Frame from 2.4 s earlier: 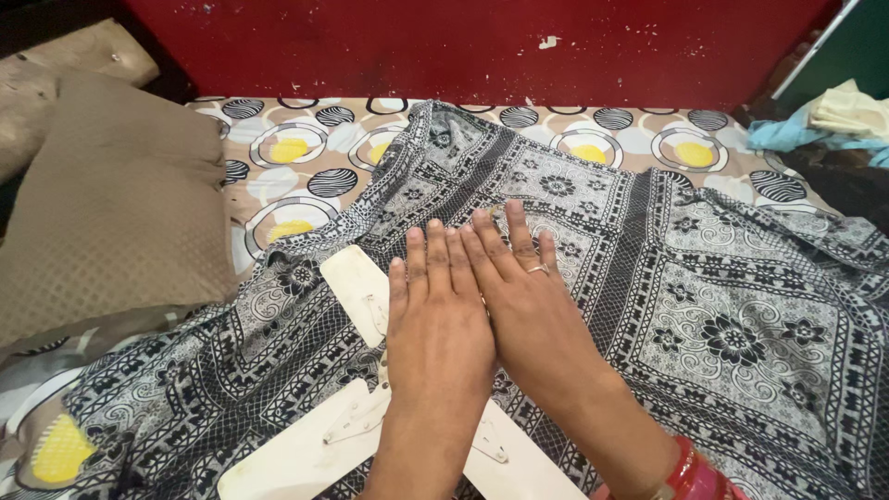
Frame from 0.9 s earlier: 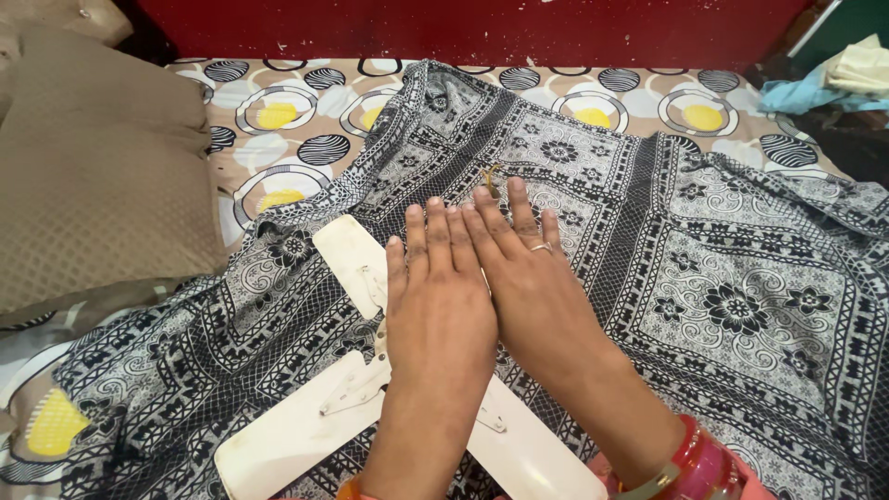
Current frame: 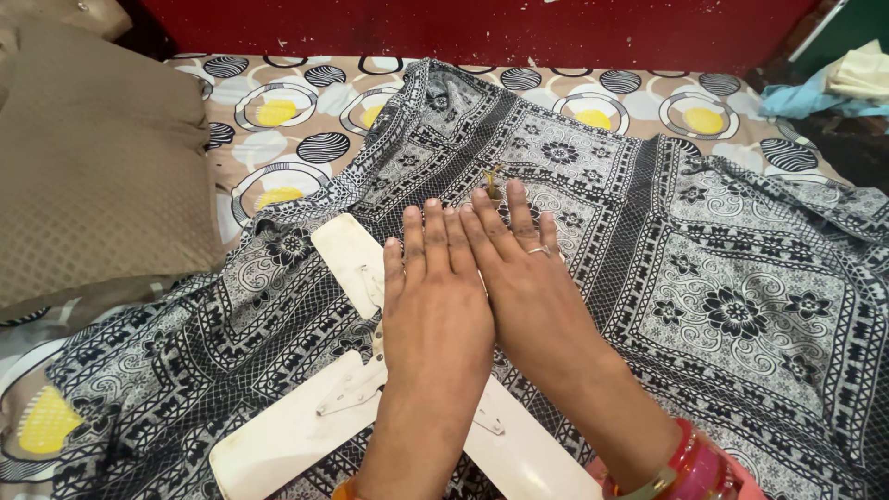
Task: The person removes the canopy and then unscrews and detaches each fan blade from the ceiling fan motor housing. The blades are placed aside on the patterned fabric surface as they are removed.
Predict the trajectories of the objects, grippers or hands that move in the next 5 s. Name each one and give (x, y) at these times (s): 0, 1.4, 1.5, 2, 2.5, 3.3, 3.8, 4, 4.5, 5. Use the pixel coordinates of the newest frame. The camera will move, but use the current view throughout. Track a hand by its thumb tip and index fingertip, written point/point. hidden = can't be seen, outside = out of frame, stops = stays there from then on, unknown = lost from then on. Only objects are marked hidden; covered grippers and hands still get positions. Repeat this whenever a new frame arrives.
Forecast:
white canopy with downrod: (493, 194) (440, 241) (440, 245) (461, 268) (441, 255) (472, 262) (493, 281) (504, 283) (525, 284) (508, 244)
left hand: (465, 280)/(446, 206) (455, 276)/(443, 267) (446, 292)/(439, 301) (448, 317)/(441, 310) (442, 287)/(439, 296) (464, 338)/(400, 267) (393, 307)/(408, 303) (425, 311)/(414, 288) (490, 320)/(482, 295) (499, 300)/(484, 282)
right hand: (491, 278)/(466, 207) (452, 242)/(459, 193) (436, 245)/(452, 204) (455, 305)/(451, 288) (438, 287)/(437, 270) (499, 255)/(497, 242) (560, 276)/(548, 279) (567, 279)/(545, 282) (565, 270)/(550, 268) (516, 336)/(492, 293)

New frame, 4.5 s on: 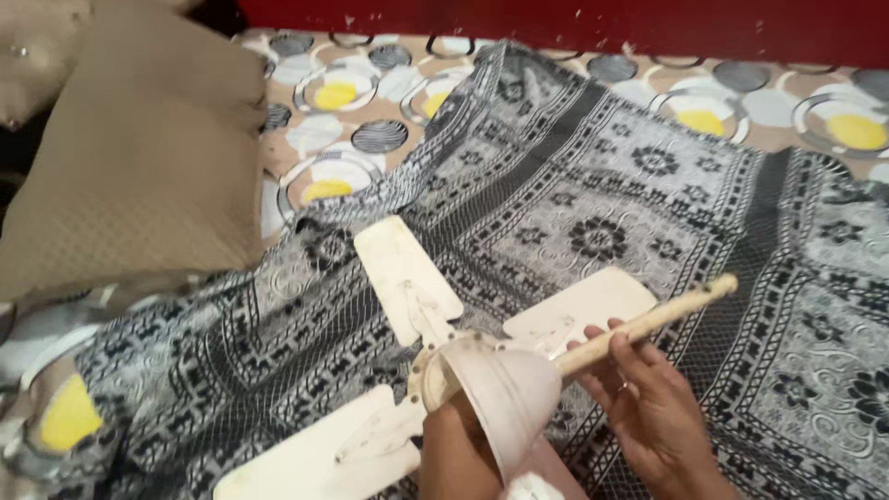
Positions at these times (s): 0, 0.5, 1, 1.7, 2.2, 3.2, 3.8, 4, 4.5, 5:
white canopy with downrod: (569, 362) (557, 304) (564, 311) (561, 290) (576, 333) (605, 363) (604, 303) (644, 282) (615, 275) (699, 309)
left hand: (523, 395)/(517, 361) (536, 369)/(522, 340) (534, 352)/(530, 339) (534, 342)/(537, 329) (547, 361)/(550, 346) (580, 399)/(582, 386) (442, 367)/(442, 364) (457, 370)/(456, 362) (587, 280)/(573, 275) (720, 322)/(696, 310)
right hand: (623, 337)/(605, 326) (553, 415)/(532, 343) (536, 406)/(526, 322) (556, 398)/(543, 318) (672, 310)/(570, 300) (712, 305)/(689, 342) (728, 315)/(708, 313) (738, 318)/(724, 313) (704, 312)/(689, 314) (758, 358)/(728, 346)

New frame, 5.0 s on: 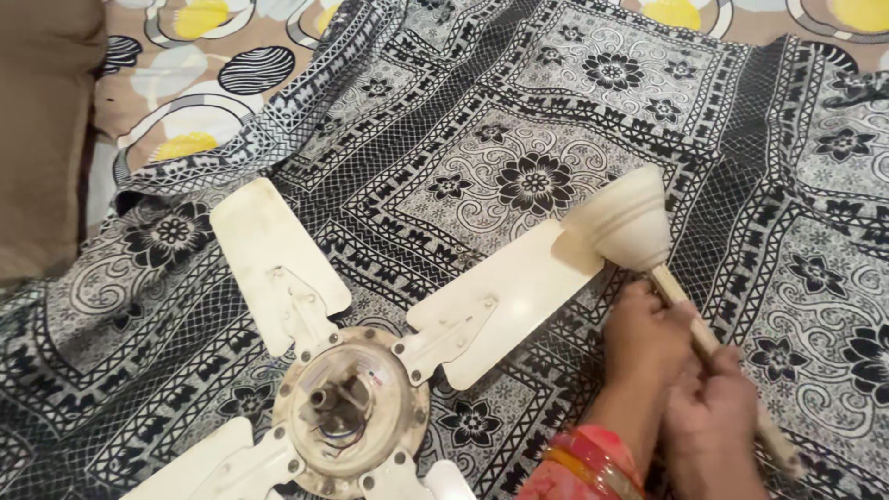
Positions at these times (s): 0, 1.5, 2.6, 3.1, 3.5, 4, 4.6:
white canopy with downrod: (663, 281) (740, 280) stops
small dark screwdriver: hidden outside (309, 480) outside outside (298, 490) hidden
left hand: (690, 301)/(658, 282) outside (317, 481)/(313, 458) outside/(326, 476) outside/(315, 494) outside/(283, 496) outside/(314, 496)
right hand: (734, 335)/(697, 320) outside (373, 499)/(357, 473) outside/(348, 486) outside/(343, 489) outside/(419, 472) outside/(337, 483)

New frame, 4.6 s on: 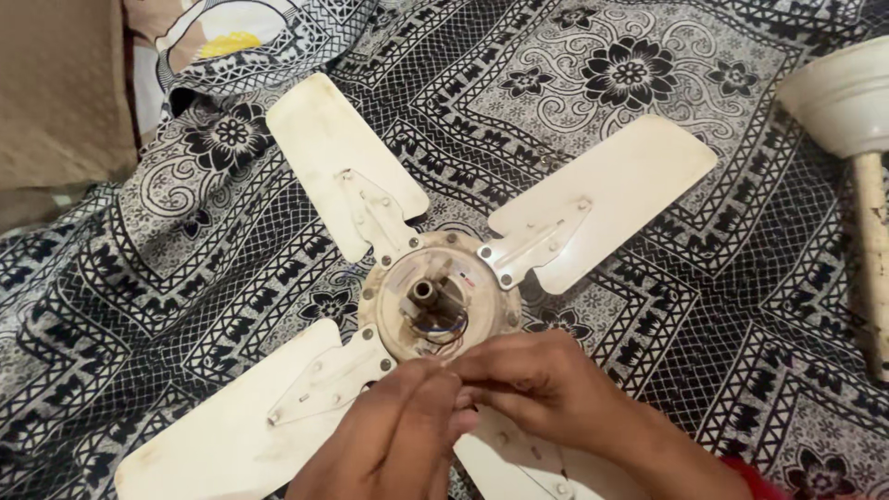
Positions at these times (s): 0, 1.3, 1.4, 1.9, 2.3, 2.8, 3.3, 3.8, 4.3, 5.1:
white four-blade ceiling fan: (439, 303) (440, 305) (432, 292) (410, 273) stops
left hand: (442, 405)/(444, 374) (424, 387)/(432, 355) (427, 383)/(433, 353) (437, 344)/(415, 329) (421, 343)/(414, 330) (475, 374)/(468, 336) (511, 350)/(471, 355) (491, 368)/(472, 350) (459, 386)/(468, 339) (509, 384)/(500, 338)
right hand: (472, 399)/(448, 372) (540, 403)/(534, 384) (529, 379)/(516, 358) (522, 319)/(519, 302) (492, 390)/(465, 312) (483, 358)/(477, 320) (483, 364)/(483, 321) (476, 360)/(468, 320) (484, 364)/(479, 324) (495, 360)/(480, 318)

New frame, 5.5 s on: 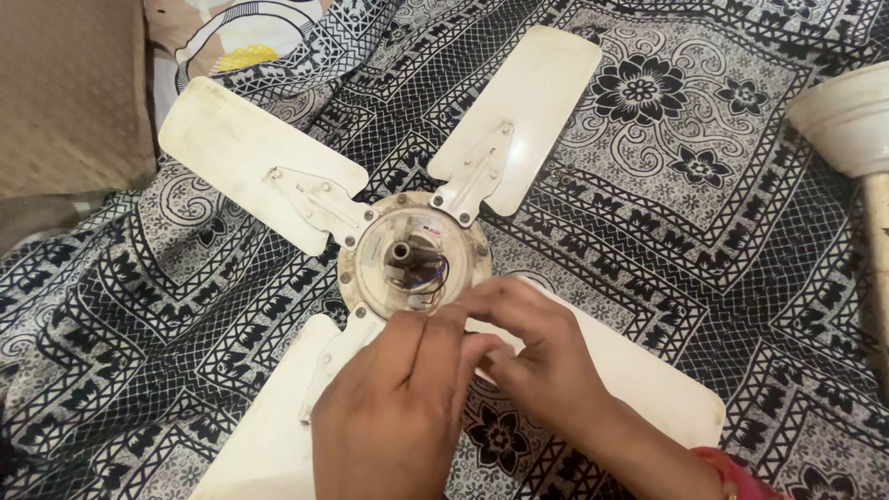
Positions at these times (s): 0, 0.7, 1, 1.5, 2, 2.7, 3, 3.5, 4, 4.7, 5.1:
small dark screwdriver: (456, 339) (450, 342) (448, 341) (443, 339) (438, 336) (449, 348) (442, 350) (431, 354) (445, 337) (401, 338) (490, 293)
left hand: (480, 341)/(450, 311) (451, 368)/(420, 350) (445, 373)/(442, 359) (456, 359)/(453, 334) (448, 357)/(401, 385) (465, 363)/(426, 372) (481, 375)/(437, 375) (431, 363)/(398, 397) (431, 397)/(436, 348) (353, 368)/(355, 360) (520, 302)/(527, 293)
right hand: (467, 344)/(452, 311) (471, 348)/(461, 311) (472, 350)/(460, 311) (464, 357)/(457, 335) (460, 347)/(445, 319) (465, 347)/(453, 318) (466, 348)/(452, 320) (463, 349)/(464, 319) (459, 343)/(462, 314) (471, 317)/(469, 303) (544, 281)/(531, 264)

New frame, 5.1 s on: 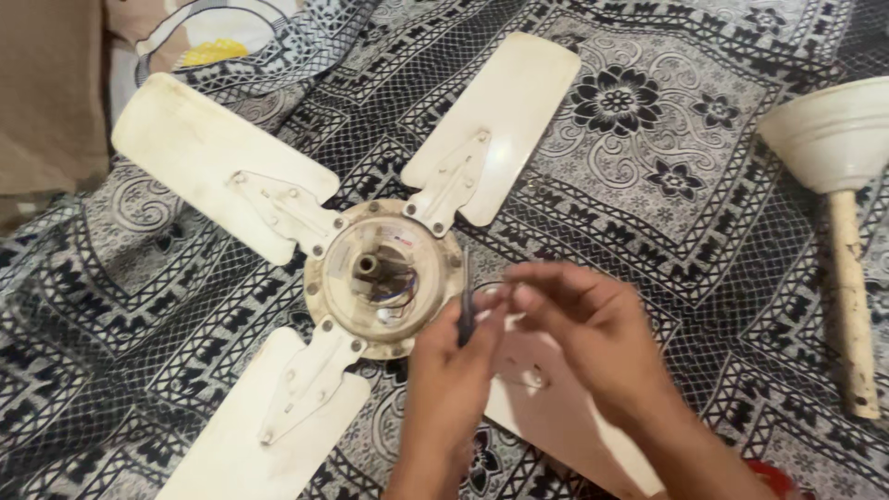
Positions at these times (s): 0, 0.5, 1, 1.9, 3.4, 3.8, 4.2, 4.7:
small dark screwdriver: (465, 308) (626, 189) (625, 183) (428, 322) hidden hidden hidden hidden
left hand: (497, 318)/(503, 308) (643, 197)/(636, 187) (643, 187)/(630, 188) (427, 349)/(410, 310) (400, 342)/(409, 334) (494, 327)/(483, 328) (478, 361)/(464, 288) (474, 314)/(421, 335)
right hand: (522, 298)/(509, 280) (636, 233)/(631, 184) (638, 226)/(621, 191) (489, 307)/(470, 280) (463, 337)/(447, 303) (447, 342)/(449, 321) (441, 352)/(445, 319) (448, 329)/(455, 318)

